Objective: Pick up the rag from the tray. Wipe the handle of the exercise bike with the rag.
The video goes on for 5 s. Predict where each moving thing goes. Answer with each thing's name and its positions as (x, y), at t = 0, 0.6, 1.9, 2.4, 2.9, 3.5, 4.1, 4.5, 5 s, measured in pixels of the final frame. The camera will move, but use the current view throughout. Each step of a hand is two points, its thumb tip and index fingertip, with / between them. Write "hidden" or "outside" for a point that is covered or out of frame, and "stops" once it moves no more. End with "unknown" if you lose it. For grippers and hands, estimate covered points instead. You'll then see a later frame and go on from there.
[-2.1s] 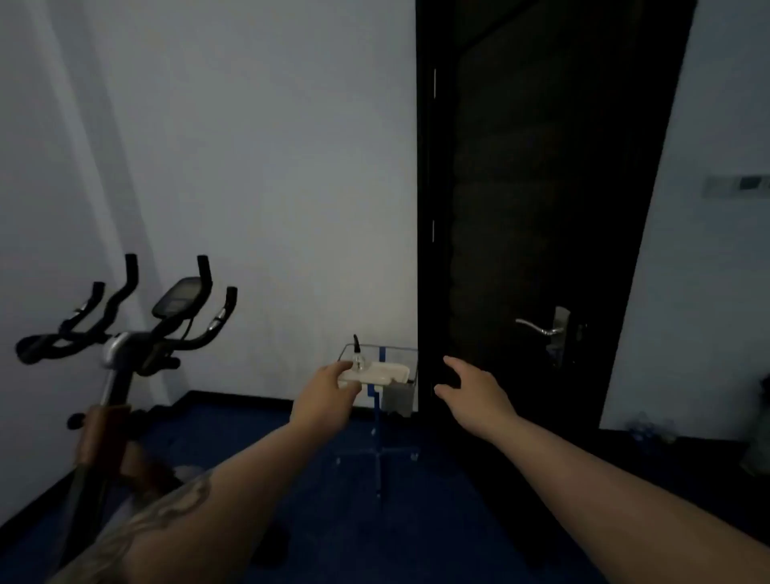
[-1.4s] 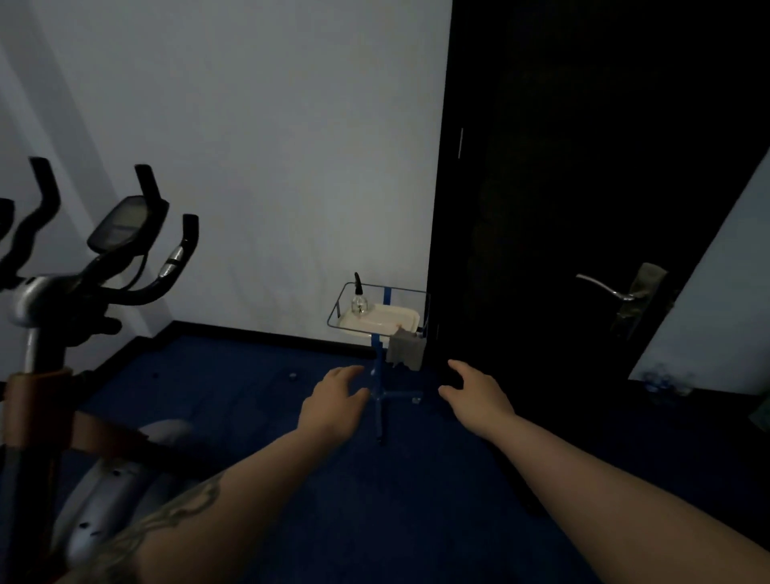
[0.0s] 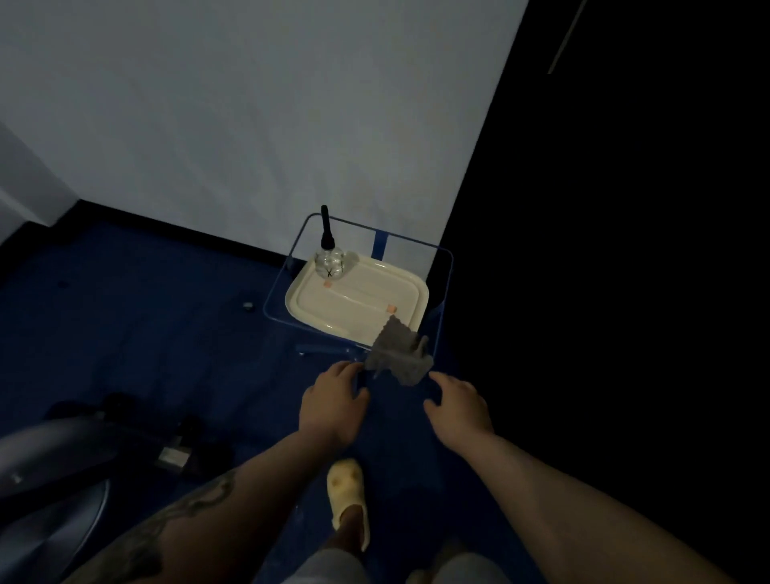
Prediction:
gray rag: (398, 353) (397, 349) (86, 443) outside outside outside outside outside outside
left hand: (364, 385)/(359, 358) (372, 362)/(369, 344) outside unknown
right hand: (425, 394)/(431, 366) (412, 365)/(414, 348) outside/(3, 445) unknown

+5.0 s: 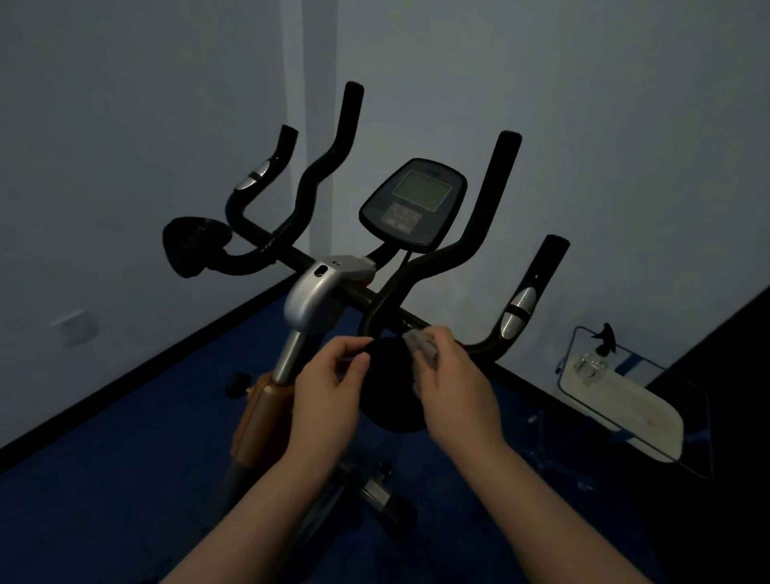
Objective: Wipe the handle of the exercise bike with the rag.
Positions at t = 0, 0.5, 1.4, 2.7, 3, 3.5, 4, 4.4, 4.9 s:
gray rag: (421, 352) (447, 368) (423, 334) (537, 266) (531, 268) (534, 261) (460, 292) (404, 316) (416, 330)
left hand: (365, 354)/(375, 340) (384, 338)/(389, 334) (385, 319)/(388, 315) (453, 306)/(454, 302) (453, 307)/(454, 305) (452, 303)/(453, 305) (378, 311)/(368, 299) (365, 316)/(364, 313) (360, 321)/(361, 321)
right hand: (412, 351)/(413, 344) (438, 345)/(439, 348) (425, 330)/(424, 327) (529, 258)/(526, 261) (523, 267)/(523, 261) (538, 273)/(519, 261) (436, 336)/(416, 325) (398, 314)/(399, 320) (423, 349)/(424, 326)

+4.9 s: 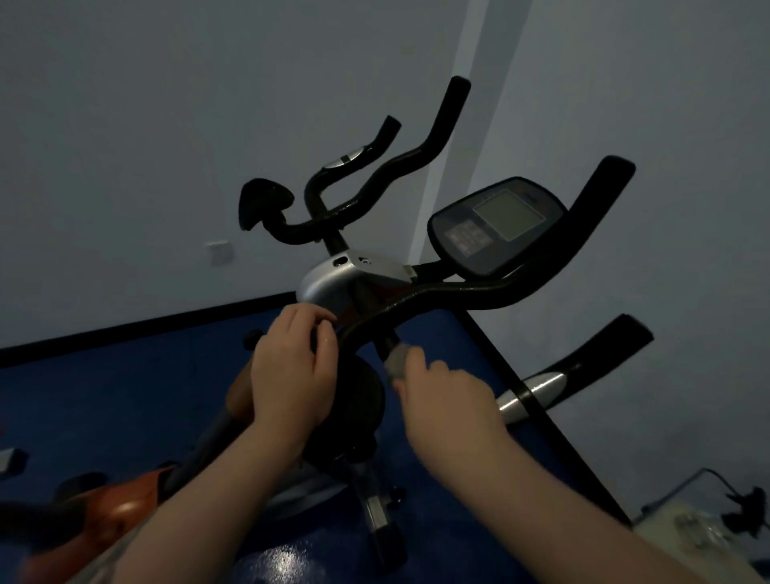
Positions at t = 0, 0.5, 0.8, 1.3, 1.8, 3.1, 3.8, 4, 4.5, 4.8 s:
gray rag: (399, 360) (464, 407) (491, 398) (586, 299) (462, 399) (358, 324) (404, 294) (378, 296) (477, 279) (477, 281)
left hand: (324, 322)/(334, 323) (408, 333)/(412, 324) (403, 332)/(405, 328) (397, 332)/(403, 333) (363, 326)/(370, 320) (312, 329)/(316, 354) (315, 330)/(325, 345) (346, 309)/(351, 304) (363, 315)/(372, 306) (363, 319)/(370, 305)
right hand: (393, 384)/(414, 360) (472, 399)/(480, 390) (496, 392)/(496, 383) (609, 271)/(605, 319) (442, 407)/(451, 389) (356, 326)/(352, 320) (410, 313)/(398, 307) (384, 301)/(371, 293) (478, 264)/(484, 264) (469, 261)/(469, 256)

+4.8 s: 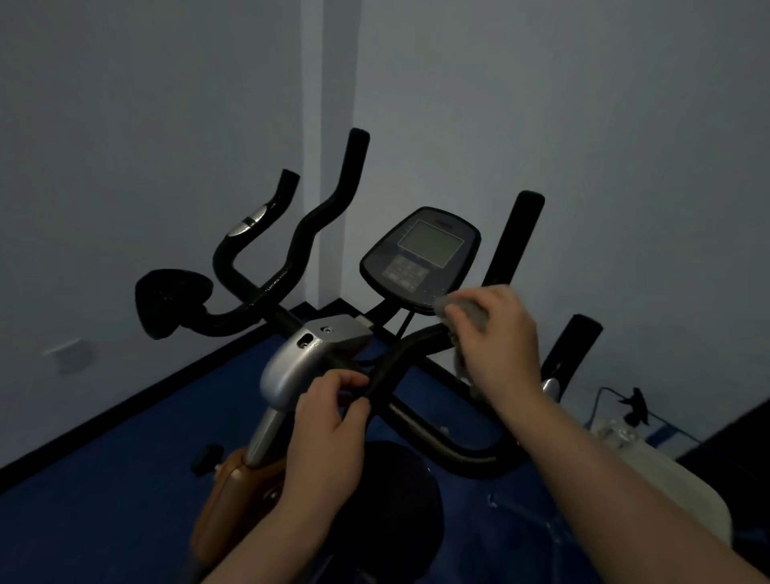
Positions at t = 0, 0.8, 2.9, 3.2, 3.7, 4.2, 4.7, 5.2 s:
gray rag: (461, 323) (446, 339) (531, 223) (502, 272) (478, 304) (470, 317) (426, 323) (371, 369)
left hand: (364, 396)/(374, 381) (350, 376)/(361, 382) (424, 315)/(422, 332) (432, 307)/(424, 322) (413, 307)/(411, 325) (386, 333)/(390, 336) (331, 396)/(352, 388) (314, 416)/(338, 414)
right hand: (448, 307)/(444, 301) (428, 323)/(419, 315) (552, 199)/(559, 180) (506, 258)/(519, 228) (474, 280)/(467, 279) (476, 284)/(469, 277) (429, 309)/(420, 310) (369, 367)/(362, 364)

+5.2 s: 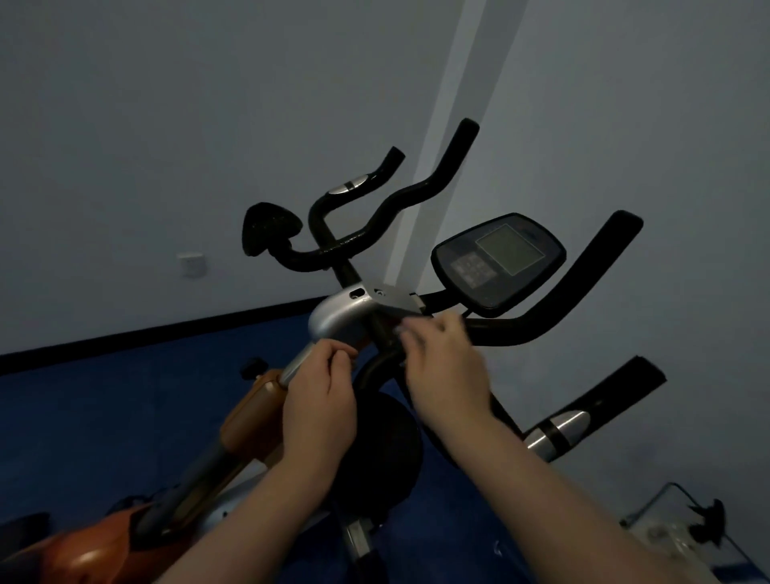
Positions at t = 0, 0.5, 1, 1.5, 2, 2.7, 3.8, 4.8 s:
gray rag: (403, 334) (387, 358) (374, 346) (417, 379) (425, 391) (388, 331) (390, 332) (524, 409)
left hand: (340, 351)/(360, 358) (340, 344)/(356, 359) (341, 347)/(357, 360) (354, 356)/(366, 367) (388, 360)/(394, 357) (372, 356)/(378, 356) (376, 361)/(381, 363) (435, 395)/(450, 390)
right hand: (402, 329)/(397, 328) (379, 341)/(369, 339) (371, 347)/(361, 349) (411, 360)/(394, 346) (406, 397)/(405, 377) (379, 327)/(383, 325) (362, 315)/(371, 302) (537, 409)/(540, 409)

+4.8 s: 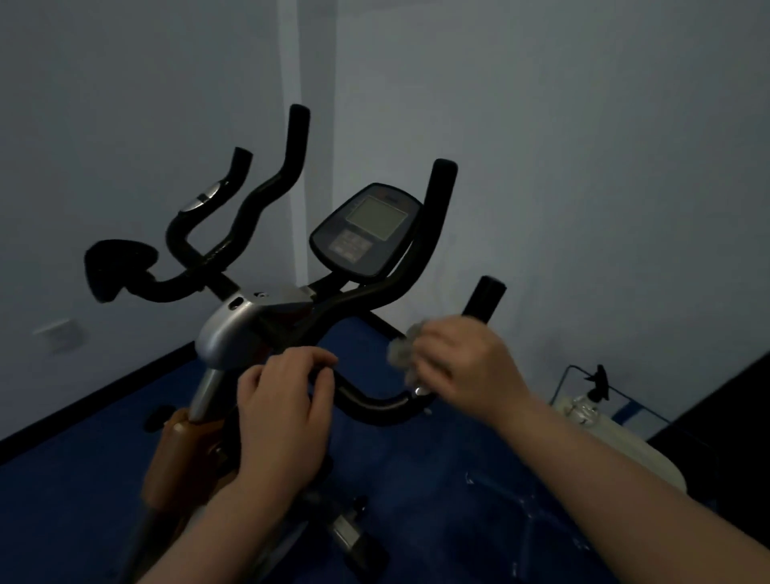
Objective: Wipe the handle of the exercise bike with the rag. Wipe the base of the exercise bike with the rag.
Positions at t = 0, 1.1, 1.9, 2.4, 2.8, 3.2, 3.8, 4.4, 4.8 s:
gray rag: (409, 353) (494, 271) outside outside hidden hidden hidden hidden outside
left hand: (326, 370)/(337, 361) (285, 426)/(275, 384) outside unknown
right hand: (418, 349)/(422, 348) (518, 265)/(498, 271) outside outside unknown

